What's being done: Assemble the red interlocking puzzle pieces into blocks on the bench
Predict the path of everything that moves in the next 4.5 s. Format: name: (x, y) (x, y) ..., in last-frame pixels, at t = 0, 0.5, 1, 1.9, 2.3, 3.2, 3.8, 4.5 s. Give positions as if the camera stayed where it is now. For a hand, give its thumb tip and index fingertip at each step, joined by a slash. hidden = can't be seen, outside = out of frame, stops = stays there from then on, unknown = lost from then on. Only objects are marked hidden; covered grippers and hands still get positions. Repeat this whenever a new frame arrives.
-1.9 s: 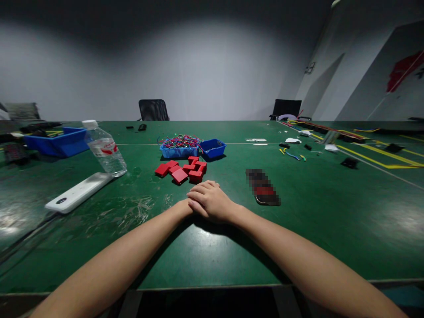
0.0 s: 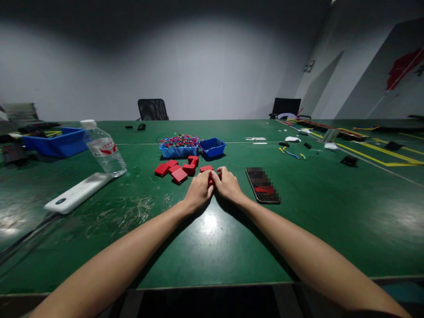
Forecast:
red notched puzzle piece: (209, 171) (218, 170) (214, 175) stops
left hand: (210, 186)/(215, 174) (216, 188)/(223, 177) (211, 174)/(215, 175) (208, 174)/(213, 179) (207, 174)/(212, 180) (208, 174)/(211, 182) stops
right hand: (213, 172)/(215, 171) (216, 170)/(215, 174) (210, 171)/(208, 175) stops

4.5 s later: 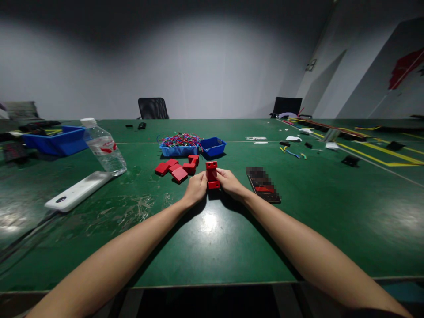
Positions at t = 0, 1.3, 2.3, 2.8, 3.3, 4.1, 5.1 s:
red notched puzzle piece: (212, 175) (214, 174) (214, 168) (215, 171) (208, 165) (208, 163) (214, 165)
left hand: (208, 173)/(211, 182) (202, 162)/(207, 164) (205, 165)/(205, 164) (218, 174)/(211, 165) (199, 160)/(201, 171) (196, 159)/(203, 167) (204, 162)/(212, 171)
right hand: (209, 172)/(207, 176) (213, 171)/(207, 172) (224, 162)/(217, 165) (222, 163)/(217, 166) (213, 166)/(214, 163) (212, 166)/(216, 164) (212, 166)/(219, 167)

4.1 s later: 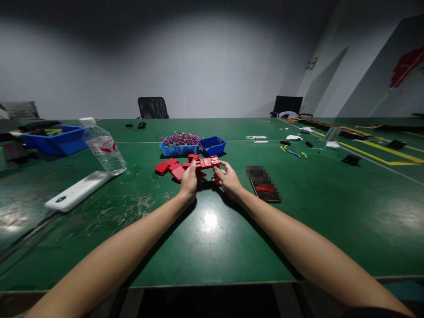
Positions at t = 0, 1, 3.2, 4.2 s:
red notched puzzle piece: (207, 163) (214, 165) (221, 174) (217, 169)
left hand: (196, 158)/(203, 166) (204, 162)/(212, 171) (217, 182)/(217, 166) (212, 170)/(206, 163)
right hand: (212, 166)/(216, 163) (212, 166)/(218, 167) (212, 177)/(213, 176) (207, 179)/(210, 171)

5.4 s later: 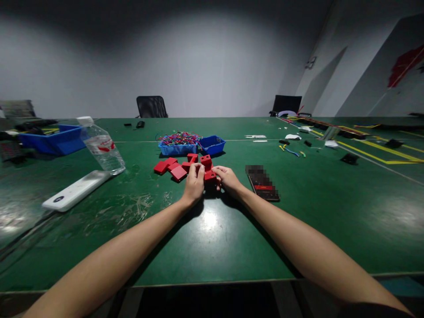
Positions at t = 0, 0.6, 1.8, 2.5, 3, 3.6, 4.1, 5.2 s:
red notched puzzle piece: (207, 169) (216, 166) (210, 168) (211, 176) stops
red flat puzzle piece: (178, 173) hidden hidden (221, 178) (219, 172) (221, 162) stops
left hand: (204, 167)/(204, 169) (197, 172)/(190, 160) (215, 186)/(205, 157) (217, 192)/(209, 163) (214, 188)/(207, 166) (212, 188)/(205, 159) stops
right hand: (210, 169)/(210, 173) (216, 164)/(215, 168) (212, 165)/(212, 171) (223, 187)/(212, 179) (219, 178)/(220, 168) (220, 163)/(221, 160) (233, 158)/(223, 164) (222, 158)/(222, 164)

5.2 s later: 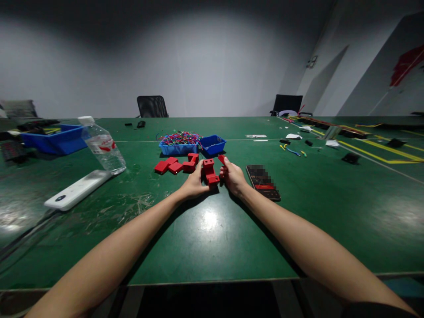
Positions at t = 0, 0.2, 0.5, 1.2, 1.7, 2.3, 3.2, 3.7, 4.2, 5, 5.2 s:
right hand: (223, 157)/(223, 163) (229, 153)/(222, 163) (234, 154)/(222, 163) (222, 164)/(225, 160) (220, 167)/(223, 160) (218, 164)/(227, 159) (219, 166)/(221, 160) (225, 170)/(224, 163) (226, 158)/(226, 163) (217, 162)/(222, 162) (228, 152)/(221, 164)

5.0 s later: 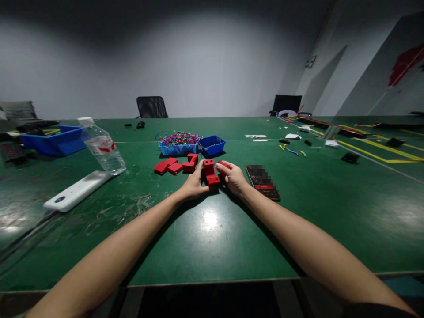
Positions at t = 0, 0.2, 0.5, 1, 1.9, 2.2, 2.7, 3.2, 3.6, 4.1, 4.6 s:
red notched puzzle piece: (211, 173) (210, 172) (211, 172) (209, 172) (204, 166) stops
red flat puzzle piece: (225, 166) (223, 165) (222, 165) (221, 156) (214, 165) (212, 166) (212, 167) (210, 168) (209, 170) (208, 168) (211, 167)
left hand: (215, 188)/(209, 159) (215, 188)/(207, 158) (214, 187)/(208, 158) (215, 186)/(206, 158) (215, 177)/(203, 157) stops
right hand: (217, 162)/(221, 162) (227, 153)/(220, 164) (223, 155)/(220, 164) (215, 162)/(220, 152) (209, 173)/(211, 157) (210, 175)/(210, 157) (210, 176)/(209, 158) (210, 176)/(207, 159) (211, 178)/(206, 159) (208, 178)/(206, 158) (207, 177)/(207, 157)

